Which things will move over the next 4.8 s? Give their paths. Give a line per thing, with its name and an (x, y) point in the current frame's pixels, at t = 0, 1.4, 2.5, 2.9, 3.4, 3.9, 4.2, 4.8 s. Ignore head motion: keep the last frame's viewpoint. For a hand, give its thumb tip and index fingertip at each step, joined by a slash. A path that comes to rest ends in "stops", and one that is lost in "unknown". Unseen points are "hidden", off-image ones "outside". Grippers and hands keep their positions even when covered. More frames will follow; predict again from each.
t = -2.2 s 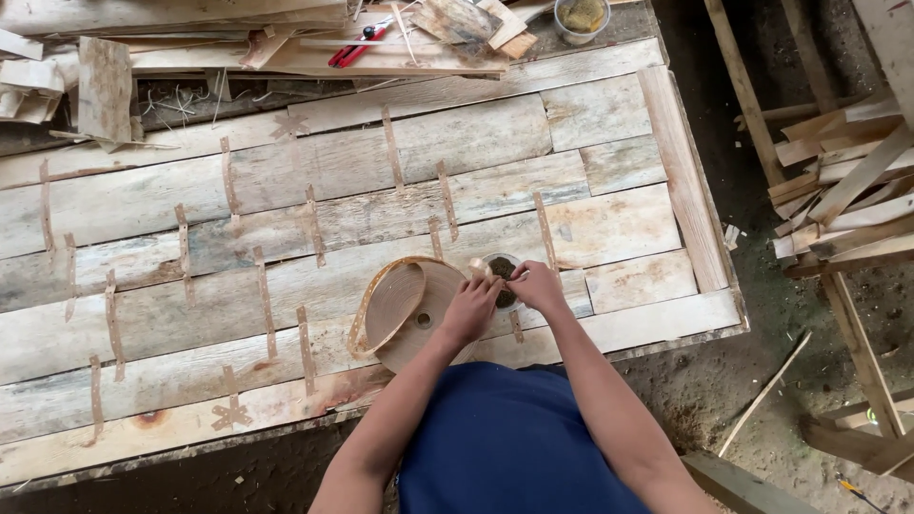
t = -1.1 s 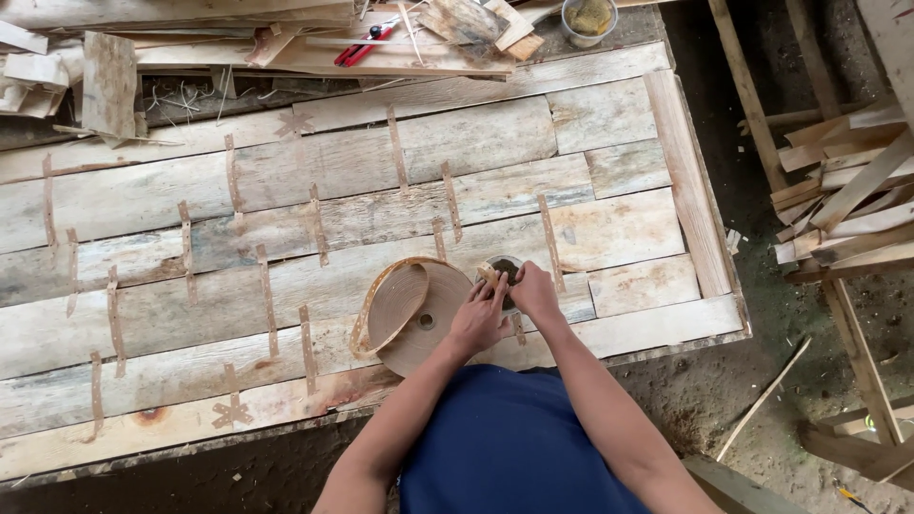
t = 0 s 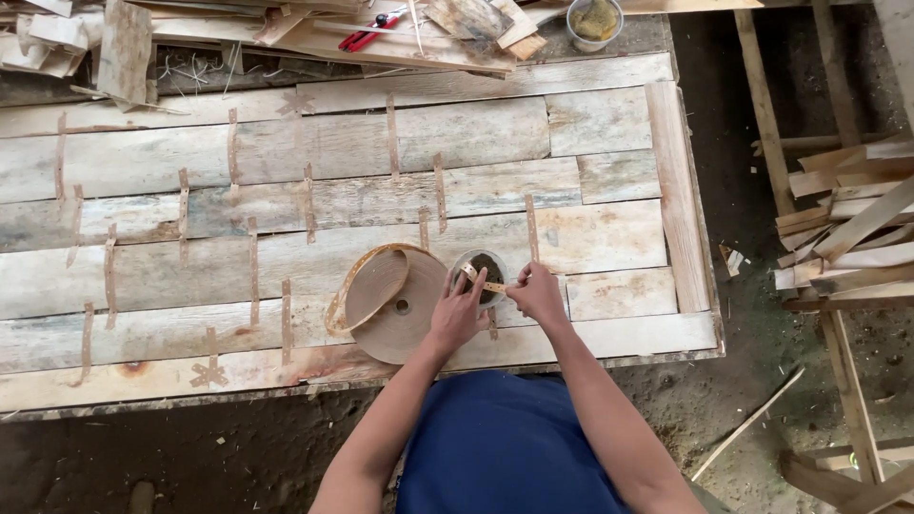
perforated brown tape strip: (488, 284) (585, 270) (618, 231) (605, 211) (603, 206) (594, 208) (589, 198) (589, 156)
left hand: (484, 313)/(485, 269) (510, 313)/(495, 271) (606, 243)/(617, 213) (600, 225)/(585, 190) (607, 214)/(574, 180) (576, 237)/(551, 213) (570, 238)/(554, 219) (575, 220)/(556, 200)
right hand: (511, 292)/(521, 285) (612, 271)/(616, 259) (637, 248)/(627, 238) (637, 212)/(636, 203) (620, 212)/(623, 196) (632, 187)/(637, 168) (635, 173)/(641, 152) (614, 91)/(616, 73)

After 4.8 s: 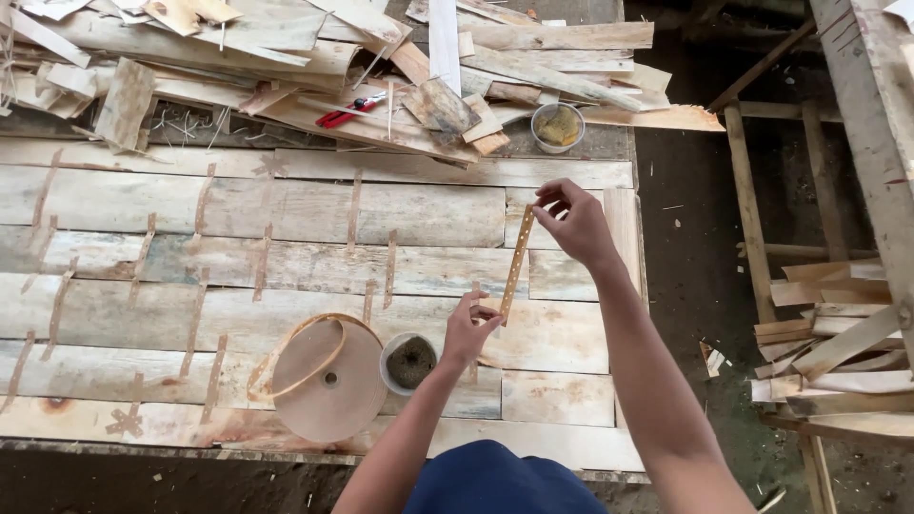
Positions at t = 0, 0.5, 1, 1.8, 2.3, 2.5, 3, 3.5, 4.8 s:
perforated brown tape strip: (516, 264) (509, 227) (504, 212) stops
left hand: (503, 322)/(489, 298) (506, 281)/(487, 273) (504, 257)/(483, 256) (500, 260)/(483, 257) (504, 255)/(487, 252) (504, 256)/(487, 253) (503, 256)/(487, 253) (503, 254)/(486, 252) (504, 255)/(491, 259)
right hand: (534, 212)/(538, 195) (513, 175)/(513, 163) (506, 171)/(506, 160) (506, 173)/(506, 163) (505, 175)/(506, 165) (506, 175)/(506, 166) (505, 177)/(506, 167) (510, 174)/(514, 169) (501, 190)/(513, 198)

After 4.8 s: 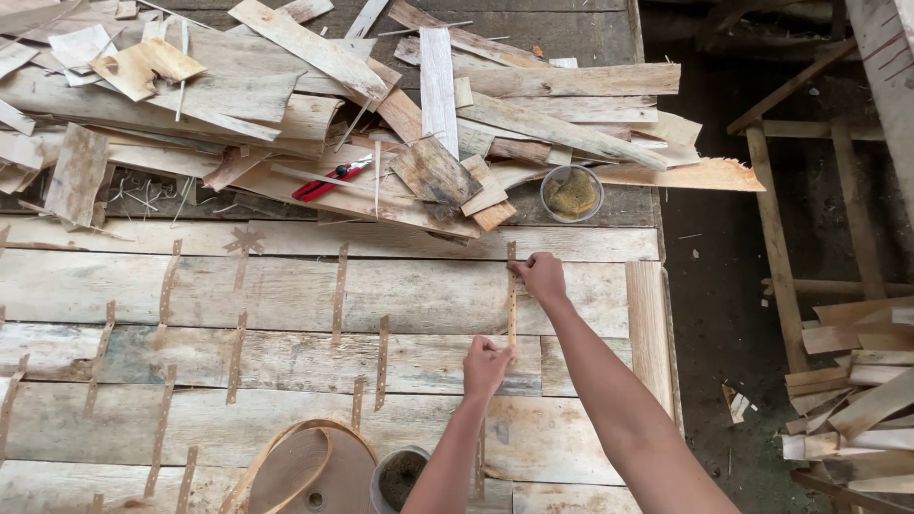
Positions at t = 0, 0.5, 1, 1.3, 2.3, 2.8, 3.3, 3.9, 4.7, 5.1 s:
left hand: (513, 350)/(497, 352) (491, 323)/(500, 295) (492, 323)/(499, 295) (493, 324)/(500, 296) (494, 325)/(502, 295) (495, 324)/(502, 295) (493, 326)/(501, 296) (493, 326)/(502, 296) (493, 325)/(501, 299) (497, 332)/(506, 312)
right hand: (507, 267)/(521, 274) (511, 263)/(521, 275) (511, 268)/(522, 276) (512, 279)/(522, 289) (512, 299)/(522, 312) (514, 283)/(532, 301) (509, 320)/(530, 330) (507, 307)/(531, 325) (507, 350)/(533, 367) (530, 341)/(528, 350)

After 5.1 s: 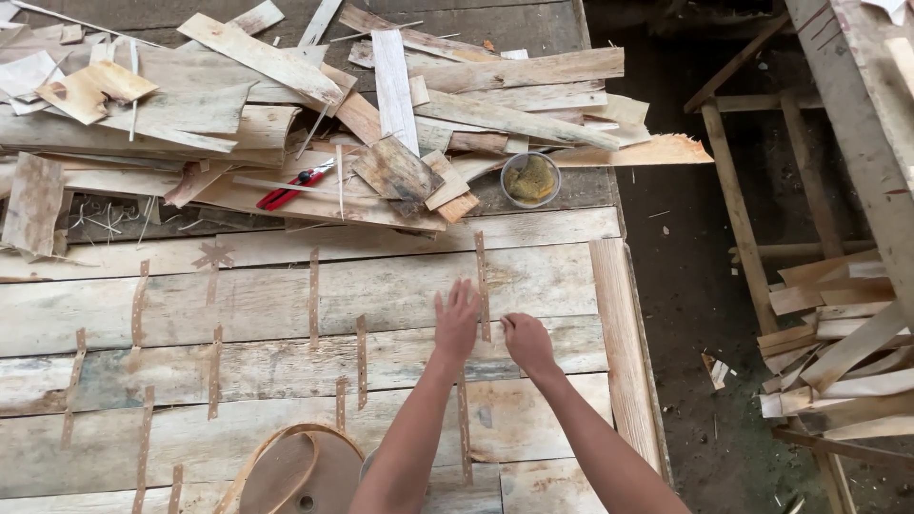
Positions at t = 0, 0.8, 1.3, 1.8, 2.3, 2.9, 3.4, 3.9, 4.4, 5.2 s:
left hand: (471, 317)/(478, 297) (486, 344)/(489, 319) (490, 341)/(490, 323) (481, 341)/(490, 320) (486, 338)/(488, 323) (482, 345)/(484, 327) (518, 415)/(527, 404) outside (316, 509)/(314, 486) (319, 509)/(312, 464)
right hand: (503, 322)/(503, 331) (475, 283)/(472, 257) (480, 272)/(475, 251) (482, 266)/(476, 248) (479, 256)/(473, 235) (490, 276)/(476, 265) (516, 381)/(488, 380) (461, 431)/(457, 442) (494, 471)/(475, 462) (415, 505)/(410, 506)

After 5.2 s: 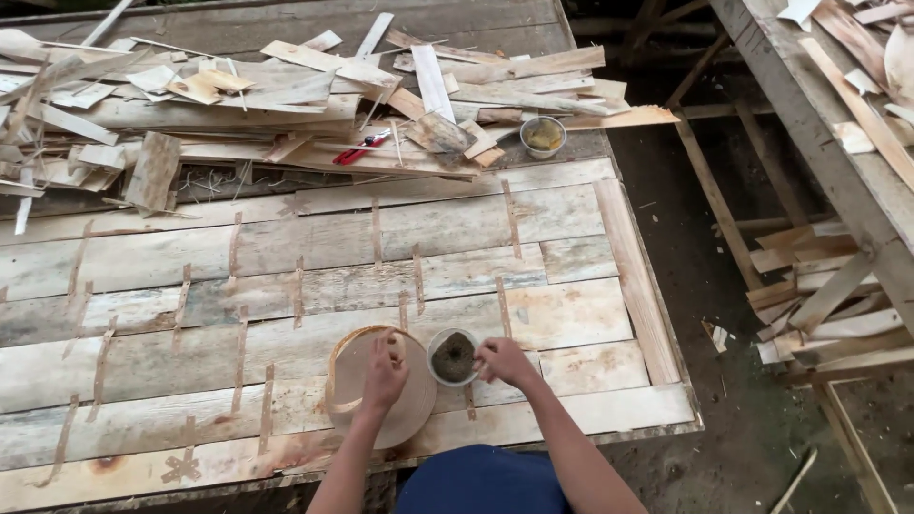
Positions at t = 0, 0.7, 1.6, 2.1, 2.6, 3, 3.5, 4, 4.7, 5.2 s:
perforated brown tape strip: hidden (443, 341) (450, 319) (457, 317) (467, 313) (471, 315) (468, 310) (465, 311) (464, 317) (468, 321)
left hand: (401, 365)/(395, 330) (439, 361)/(426, 308) (422, 335)/(408, 296) (419, 331)/(406, 292) (419, 324)/(403, 282) (421, 324)/(408, 281) (430, 319)/(416, 280) (439, 327)/(427, 287) stops
right hand: (480, 351)/(475, 358) (446, 326)/(440, 324) (480, 296)/(479, 297) (500, 293)/(495, 295) (513, 297)/(517, 293) (519, 300)/(524, 299) (449, 328)/(454, 332) (440, 322)/(447, 322) stops

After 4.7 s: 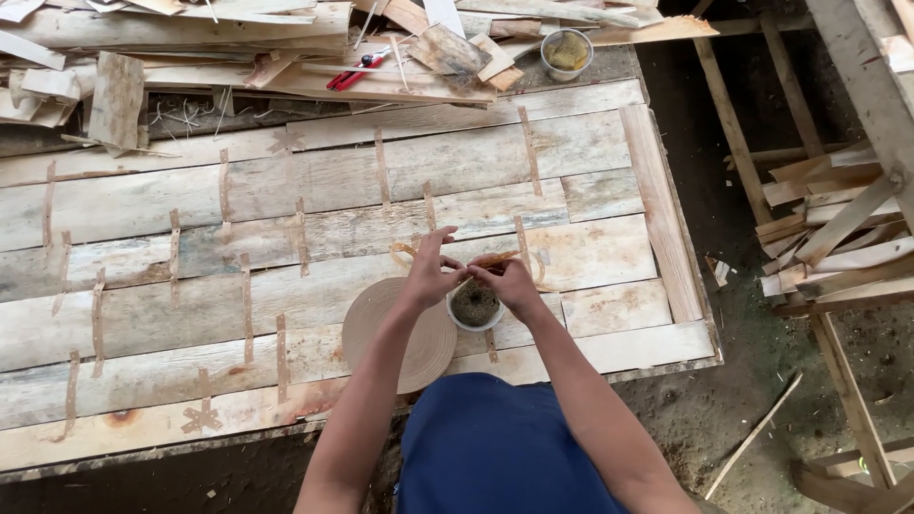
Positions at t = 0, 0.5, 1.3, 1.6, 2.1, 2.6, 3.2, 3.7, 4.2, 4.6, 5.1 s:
perforated brown tape strip: (494, 258) (499, 262) (487, 293) (503, 288) (469, 304) (468, 306) (442, 279) (469, 298) (469, 297) (478, 289) (478, 289)
left hand: (462, 270)/(453, 227) (462, 272)/(452, 227) (460, 270)/(439, 220) (433, 281)/(422, 239) (448, 301)/(460, 262) (467, 302)/(483, 270) (438, 277)/(427, 244) (471, 322)/(466, 319) (466, 334)/(480, 304) (466, 337)/(474, 299) (467, 339)/(474, 298)
right hand: (467, 267)/(469, 264) (467, 271)/(470, 266) (467, 272)/(465, 269) (475, 267)/(482, 244) (454, 289)/(456, 291) (464, 316)/(462, 306) (463, 294)/(468, 289) (472, 305)/(487, 300) (483, 307)/(486, 303) (483, 310)/(481, 315) (474, 308)/(478, 323)

